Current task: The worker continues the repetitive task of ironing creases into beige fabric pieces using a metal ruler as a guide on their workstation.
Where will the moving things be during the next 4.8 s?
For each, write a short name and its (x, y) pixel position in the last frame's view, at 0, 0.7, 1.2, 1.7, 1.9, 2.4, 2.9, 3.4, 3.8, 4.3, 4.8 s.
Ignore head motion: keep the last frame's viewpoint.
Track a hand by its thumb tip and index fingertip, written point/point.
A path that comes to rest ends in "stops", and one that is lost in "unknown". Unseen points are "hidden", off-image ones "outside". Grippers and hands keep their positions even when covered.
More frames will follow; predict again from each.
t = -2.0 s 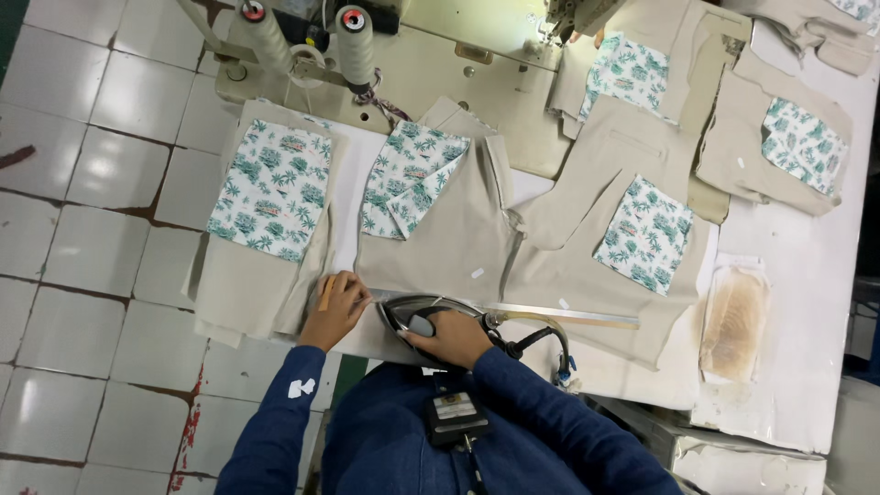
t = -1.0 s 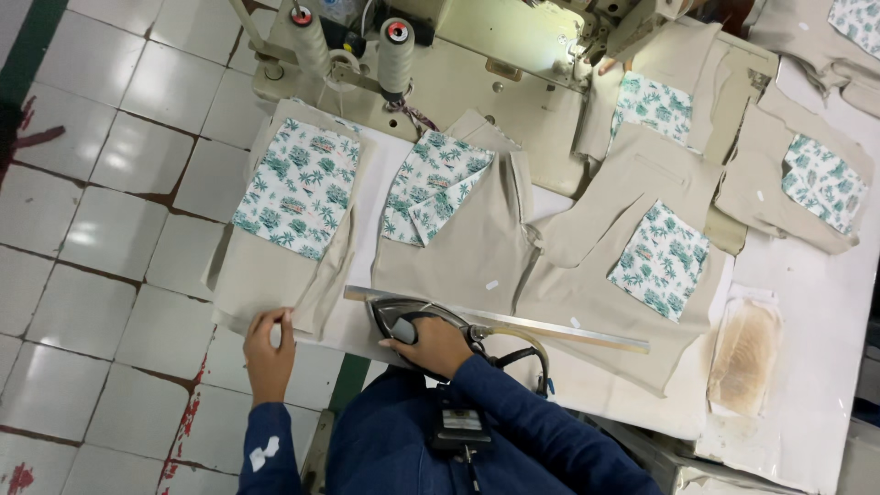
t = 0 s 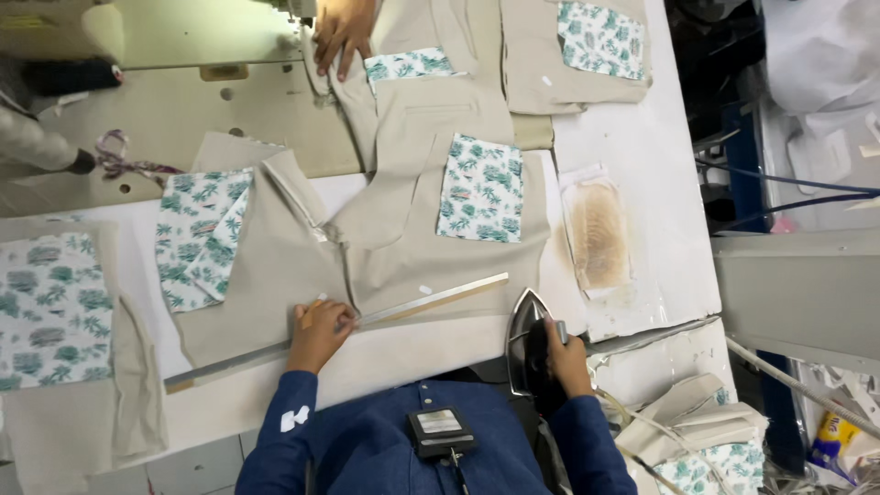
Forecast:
black and silver steam iron: (536, 351) (595, 247) (605, 245) stops
long metal ruler: (344, 330) (377, 369) (367, 372) stops
beige fabric piece with floral pockets: (344, 247) (344, 247) (344, 247) (344, 247) (344, 247) (344, 247) (344, 247) (350, 242) (357, 239) (350, 222) (260, 196)
left hand: (357, 332)/(354, 329) (391, 390)/(398, 364) (405, 317)/(405, 294) (407, 318)/(406, 293) (399, 316)/(401, 297) (322, 332)/(309, 307) (321, 331)/(307, 304) (239, 195)/(243, 173) (244, 164)/(239, 153) (251, 164)/(247, 154) (81, 152)/(94, 161)
right hand: (546, 328)/(547, 362) (628, 209)/(642, 227) (423, 312)/(422, 299) (424, 301)/(430, 297) (469, 290)/(468, 291) (322, 312)/(322, 309) (317, 314)/(325, 309) (300, 266)/(292, 261) (486, 169)/(480, 164) (431, 131)/(438, 104) (412, 174)/(405, 130)

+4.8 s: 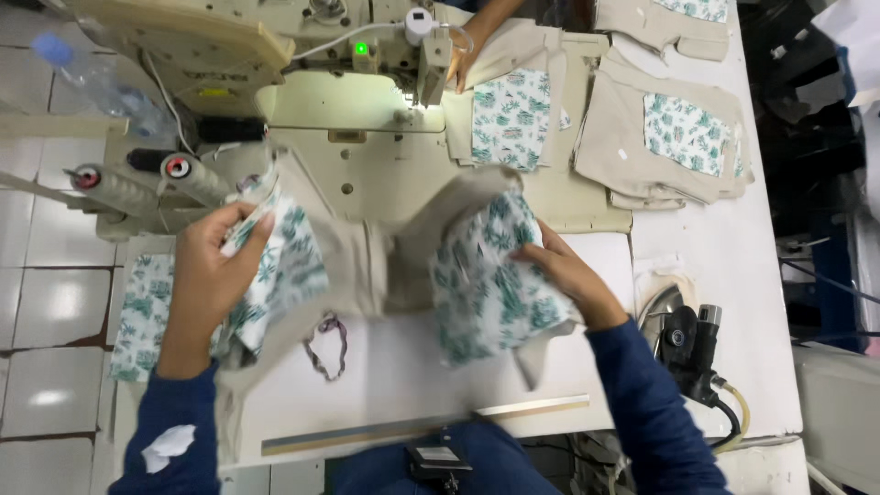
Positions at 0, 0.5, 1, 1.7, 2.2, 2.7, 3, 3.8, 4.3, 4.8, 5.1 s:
black and silver steam iron: (679, 340) (679, 340) (679, 340) (657, 340) (621, 395) (571, 300) (589, 377) (675, 334) (685, 334) stops
beige fabric piece with floral pockets: (385, 268) (426, 315) (434, 325) (447, 322) (436, 314) (448, 314) (450, 309) (443, 309) (412, 322) (542, 384) outside
left hand: (272, 226)/(275, 231) (434, 410)/(446, 414) (410, 377)/(406, 376) (582, 362)/(600, 347) (543, 316)/(538, 278) (530, 290)/(540, 256) (542, 285)/(567, 255) (547, 297)/(550, 297) (356, 386)/(377, 354) (372, 385)/(387, 373) (447, 389)/(476, 385)
right hand: (514, 262)/(510, 220) (470, 460)/(471, 451) (543, 348)/(537, 357) (671, 318)/(703, 316) (612, 382)/(623, 380) (567, 278)/(578, 289) (584, 374)/(596, 370) (704, 304)/(715, 317) (474, 415)/(495, 391) outside/(603, 480) outside

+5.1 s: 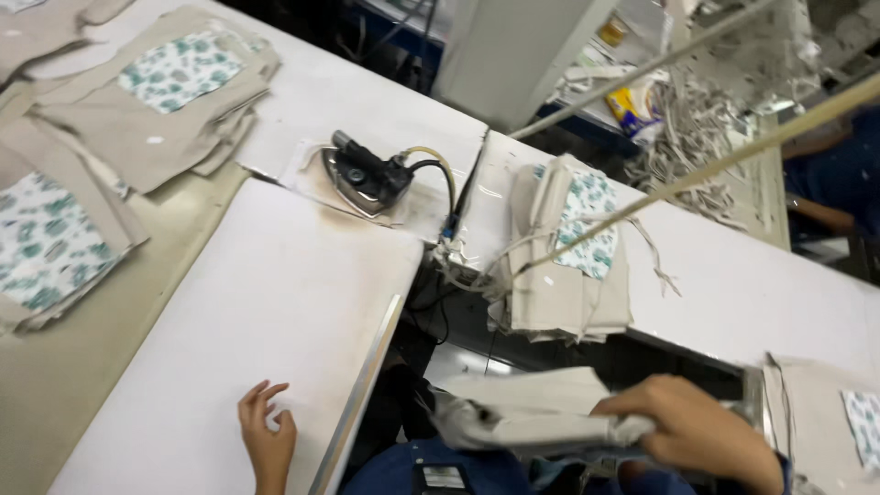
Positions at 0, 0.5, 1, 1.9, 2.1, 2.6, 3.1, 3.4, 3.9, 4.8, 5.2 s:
beige fabric piece with floral pockets: (543, 412) (580, 247) (536, 223) hidden hidden hidden hidden hidden hidden hidden hidden
beige fabric piece with floral pockets: outside outside outside outside outside outside outside outside outside outside (215, 442)
left hand: (278, 428)/(288, 396) (317, 461)/(337, 427) unknown
right hand: (653, 444)/(588, 427) (610, 237)/(616, 229) (384, 410)/(385, 394) outside outside outside outside outside outside (312, 372)/(310, 360) (311, 221)/(311, 192)

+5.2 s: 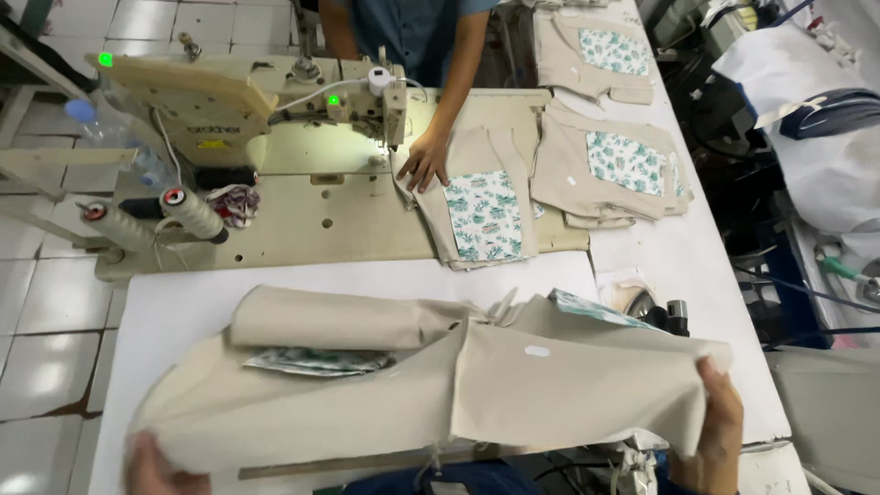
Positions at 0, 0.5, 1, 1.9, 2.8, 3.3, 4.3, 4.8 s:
black and silver steam iron: (657, 313) (657, 313) (657, 313) (657, 313) (657, 313) (657, 313) (607, 420) (527, 426)
long metal ruler: (371, 461) (371, 461) (371, 461) (466, 401) (408, 389) (419, 388) (422, 384) (442, 387)
beige fabric piece with floral pockets: (440, 378) (442, 283) (408, 317) (407, 332) stops
left hand: (165, 425)/(174, 415) (181, 279)/(184, 270) (253, 409)/(239, 427) (458, 415)/(449, 415) (534, 416)/(540, 410) (548, 409)/(552, 410) (538, 409)/(544, 409) (460, 409)/(453, 405)
right hand: (685, 379)/(692, 356) (676, 216)/(650, 213) (577, 351)/(592, 375) (559, 415)/(549, 406) (564, 412)/(567, 406) (586, 399)/(585, 391) (591, 440)/(601, 435) (512, 443)/(529, 441)

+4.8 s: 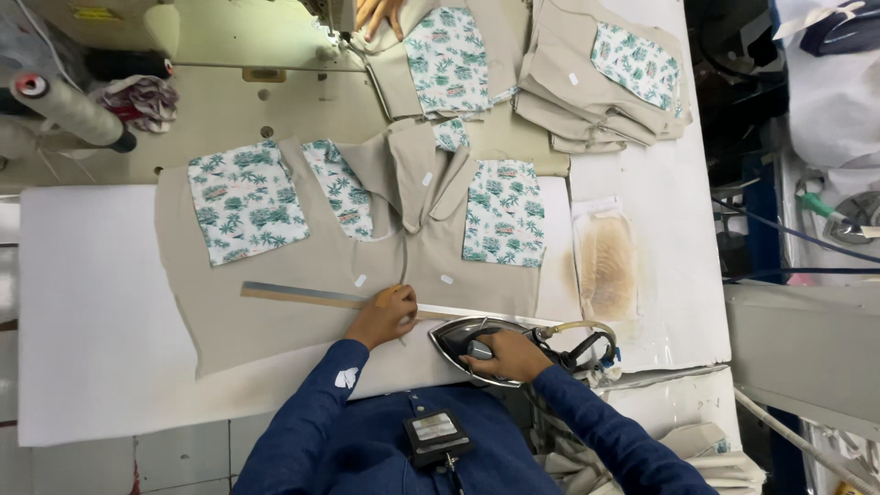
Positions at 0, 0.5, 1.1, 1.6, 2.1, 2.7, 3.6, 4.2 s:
black and silver steam iron: (481, 351) (478, 349) (434, 343) (418, 339) (375, 342) (318, 347) (228, 358) (174, 382)
long metal ruler: (401, 307) (402, 307) (394, 309) (389, 312) (385, 310) (366, 313) (341, 317) (341, 317)
left hand: (417, 329)/(410, 326) (402, 328)/(400, 328) (404, 317)/(399, 321) (356, 334)/(354, 331) (317, 344)/(308, 343) (250, 359)/(243, 358) (183, 371)/(174, 366) (100, 476)/(100, 470)
right hand: (465, 366)/(483, 362) (460, 362)/(477, 364) (407, 362)/(428, 355) (393, 364)/(415, 356) (344, 366)/(372, 357) (279, 375)/(311, 363) (184, 400)/(225, 374) (120, 434)/(170, 406)

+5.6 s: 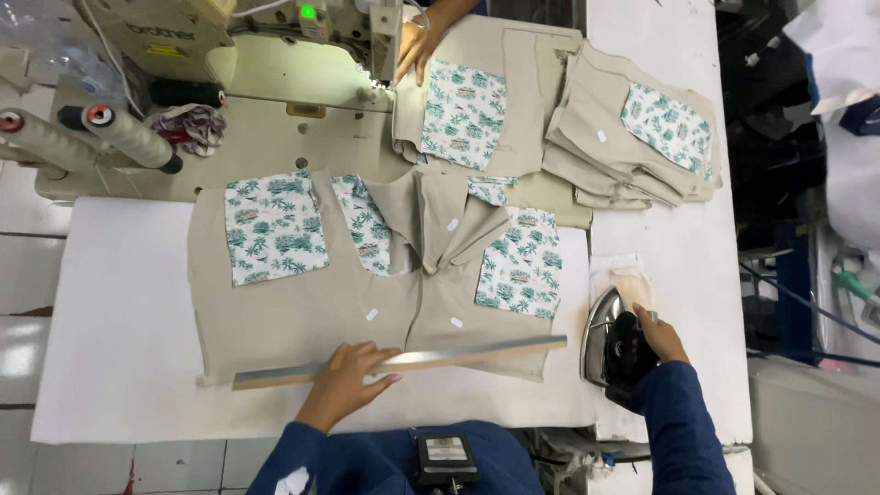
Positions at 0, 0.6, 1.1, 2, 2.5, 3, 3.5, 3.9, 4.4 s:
long metal ruler: (403, 362) (406, 386) stops
beige fabric piece with floral pockets: (382, 282) (380, 273) (373, 298) (373, 284) (422, 298) (446, 230) (364, 375) (370, 245) (374, 249)
left hand: (402, 389)/(401, 360) (263, 346)/(268, 335) (164, 371)/(200, 346) (339, 388)/(338, 395) (482, 276)/(500, 251) (315, 188)/(311, 168) unknown
right hand: (636, 311)/(642, 335) (298, 230)/(325, 204) (361, 290)/(342, 254) (353, 363)/(344, 364) (408, 404)/(423, 381) (585, 365)/(593, 342) (571, 320)/(579, 342) (495, 232)/(519, 202) (504, 288)/(525, 273)

